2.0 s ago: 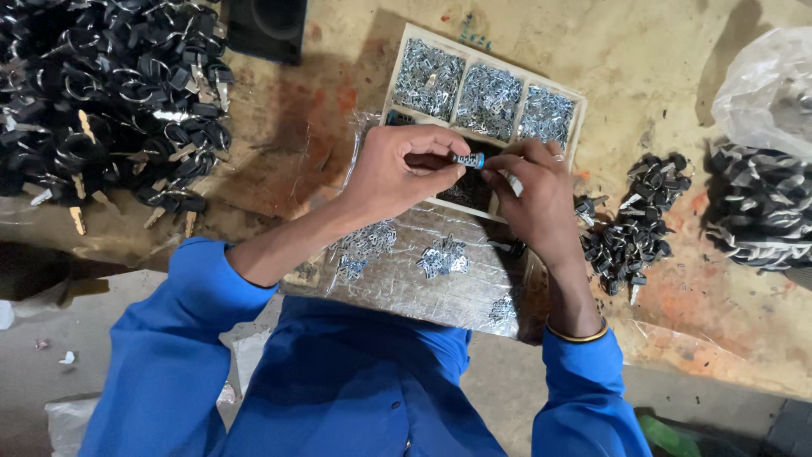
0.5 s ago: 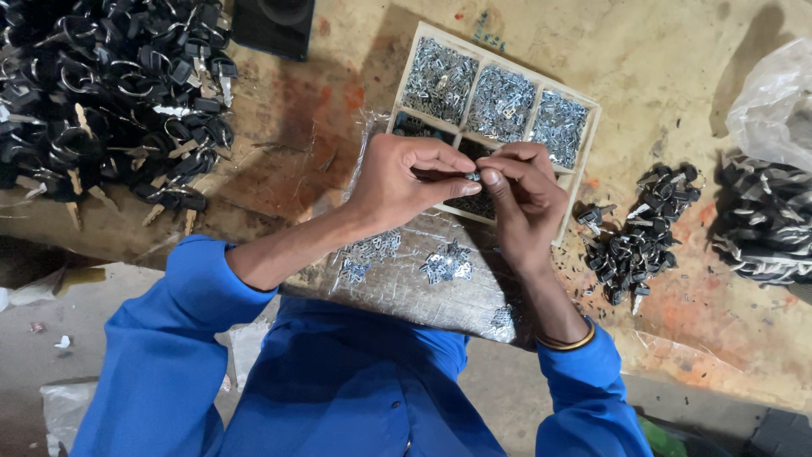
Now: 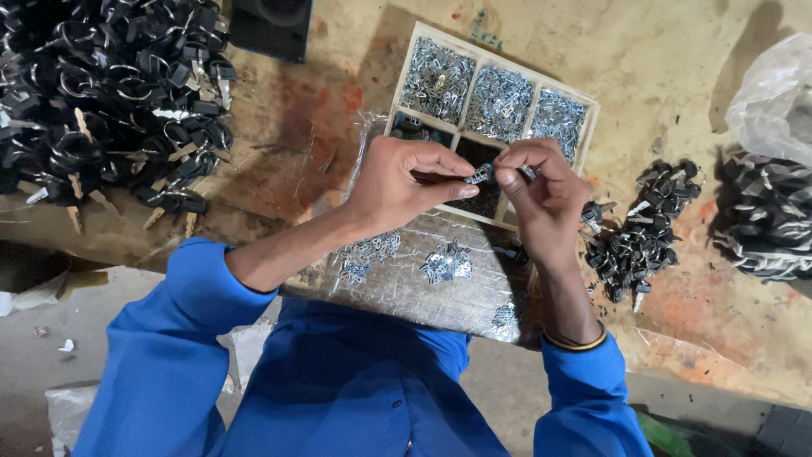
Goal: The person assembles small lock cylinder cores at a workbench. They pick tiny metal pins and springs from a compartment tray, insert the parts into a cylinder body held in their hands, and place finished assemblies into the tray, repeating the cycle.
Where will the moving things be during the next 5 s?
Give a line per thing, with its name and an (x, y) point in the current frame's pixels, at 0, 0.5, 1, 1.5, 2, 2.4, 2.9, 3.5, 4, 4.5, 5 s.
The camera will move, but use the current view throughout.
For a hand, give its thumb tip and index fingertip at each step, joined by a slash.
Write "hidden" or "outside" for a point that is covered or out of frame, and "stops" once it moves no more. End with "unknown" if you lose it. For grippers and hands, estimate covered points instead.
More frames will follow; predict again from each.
right hand: (496, 171)/(503, 162) (484, 177)/(483, 166) (476, 177)/(475, 169) (477, 185)/(483, 157) (483, 178)/(480, 167) (481, 175)/(477, 167) (494, 169)/(489, 151) (487, 180)/(489, 167) (485, 176)/(485, 164) (483, 179)/(482, 169) (480, 180)/(479, 168)

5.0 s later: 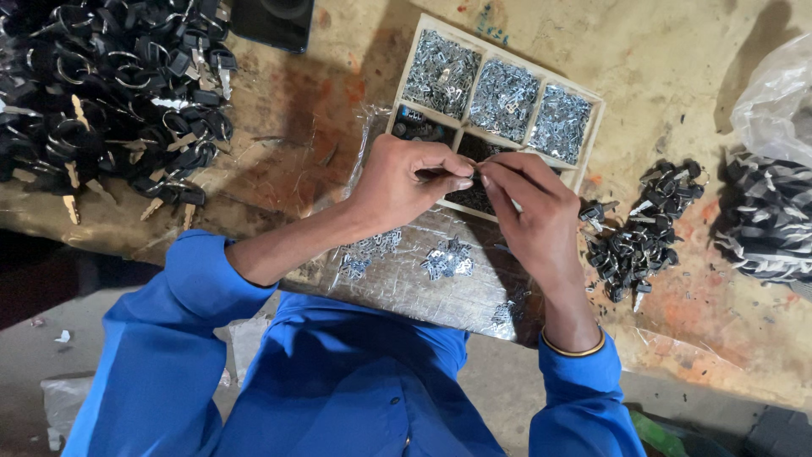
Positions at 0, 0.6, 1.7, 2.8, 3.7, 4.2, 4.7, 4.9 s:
metal lock cylinder core with blue end: (476, 171) (480, 169) (483, 176) (444, 260) (418, 318) stops
left hand: (466, 180)/(469, 169) (464, 178)/(466, 168) (467, 182)/(470, 172) (427, 269)/(428, 256) (408, 329)/(409, 312) stops
right hand: (487, 176)/(486, 164) (511, 158)/(516, 156) (501, 178)/(496, 169) (494, 322)/(515, 305) (470, 340)/(479, 338) (437, 339)/(443, 332) (437, 344)/(438, 328) (478, 328)/(493, 313)

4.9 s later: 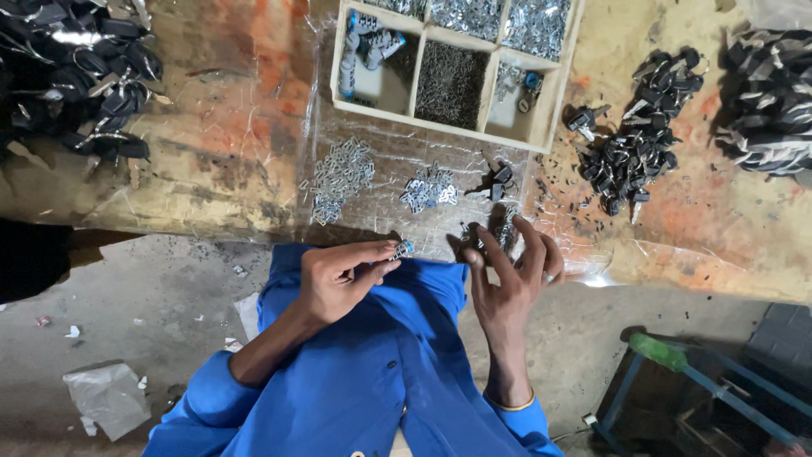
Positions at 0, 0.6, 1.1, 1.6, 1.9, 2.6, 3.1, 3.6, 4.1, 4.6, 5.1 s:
metal lock cylinder core with blue end: (401, 250) (394, 248) (390, 250) (379, 247) stops
left hand: (386, 266)/(390, 248) (385, 266)/(384, 249) (382, 266)/(382, 250) (368, 264)/(367, 247) stops
right hand: (466, 252)/(481, 232) (425, 281)/(425, 277) (404, 261)/(423, 244) (396, 262)/(410, 228) (399, 271)/(411, 229) (399, 262)/(397, 255) (392, 257)/(399, 249) (420, 243)/(419, 220) (413, 271)/(414, 267) (392, 259)/(396, 254) (395, 261)/(398, 257)

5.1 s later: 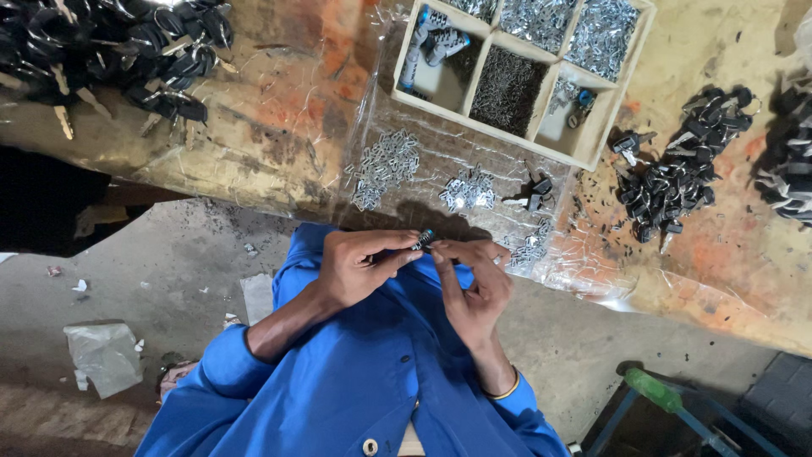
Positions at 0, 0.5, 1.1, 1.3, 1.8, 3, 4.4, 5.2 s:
metal lock cylinder core with blue end: (422, 240) (397, 230) (386, 221) (406, 231) (420, 238) (418, 237) (447, 249) (444, 249)
black-headed key set: (535, 194) (535, 194) (535, 194) (535, 194) (535, 194) (535, 194) (485, 244) (478, 248)
left hand: (411, 256)/(412, 237) (387, 245)/(386, 230) (376, 237)/(374, 221) (395, 247)/(396, 229) (401, 253)/(409, 241) (409, 253)/(409, 236) (445, 256)/(446, 239) (441, 255)/(443, 239)
right hand: (437, 254)/(442, 250) (415, 234)/(424, 212) (411, 259)/(417, 239) (426, 266)/(426, 259) (422, 259)/(435, 245) (422, 251)/(473, 221) (482, 254)/(486, 238) (472, 254)/(477, 239)

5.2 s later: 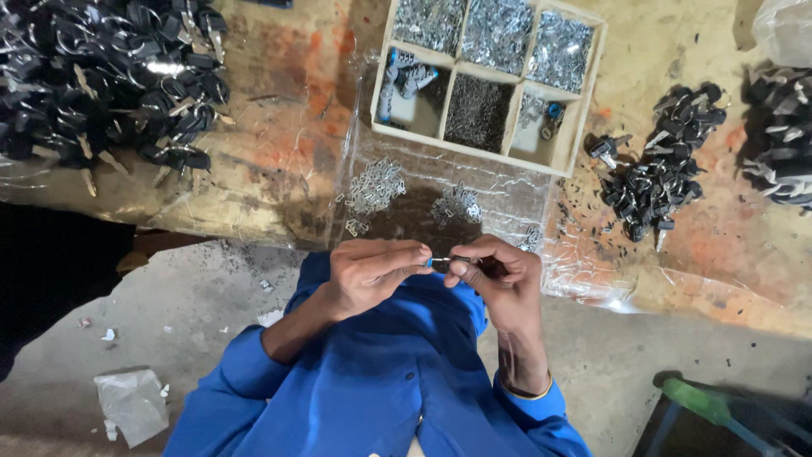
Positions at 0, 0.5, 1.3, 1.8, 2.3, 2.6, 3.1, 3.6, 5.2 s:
metal lock cylinder core with blue end: (425, 261) (417, 269) (408, 294) (384, 285) (389, 288) (393, 290) (398, 293) (403, 290) hidden
black-headed key set: (464, 260) (447, 274) (432, 299) (438, 305) (429, 300) (433, 288) (432, 308) (439, 293) hidden
black-headed key set: (603, 147) (603, 147) (603, 147) (603, 147) (603, 147) (603, 147) (603, 147) (603, 147) (620, 166)
left hand: (424, 268)/(422, 252) (412, 276)/(413, 259) (400, 291)/(361, 285) (383, 282)/(350, 287) (382, 227)/(373, 199) (397, 252)/(401, 236) (389, 296)/(395, 287) (389, 288)/(359, 282) unknown
right hand: (453, 265)/(456, 250) (452, 277)/(451, 266) (444, 312)/(439, 303) (437, 311)/(441, 302) (413, 303)/(415, 291) (418, 287)/(419, 274) (425, 309)/(429, 300) (440, 299)/(443, 287) (612, 177)/(618, 173)

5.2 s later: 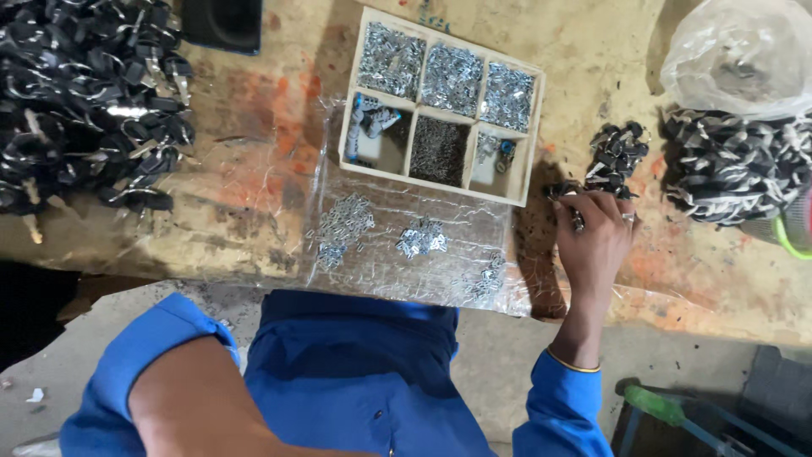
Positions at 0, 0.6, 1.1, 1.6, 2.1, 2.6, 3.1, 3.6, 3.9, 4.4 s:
black-headed key set: (566, 194) (566, 198) (475, 232) (474, 221) stops
metal lock cylinder core with blue end: hidden hidden (386, 120) (418, 129) (429, 114) (431, 110) (430, 123) (424, 130) (424, 129) (431, 124)
right hand: (560, 207)/(565, 203) (556, 204)/(566, 207) (480, 229)/(488, 216) (434, 168)/(438, 155) (427, 155)/(436, 145) (446, 129)/(453, 117) (451, 125)/(443, 113) (438, 130)/(429, 119) (438, 129)/(429, 121) (444, 138)/(438, 111)

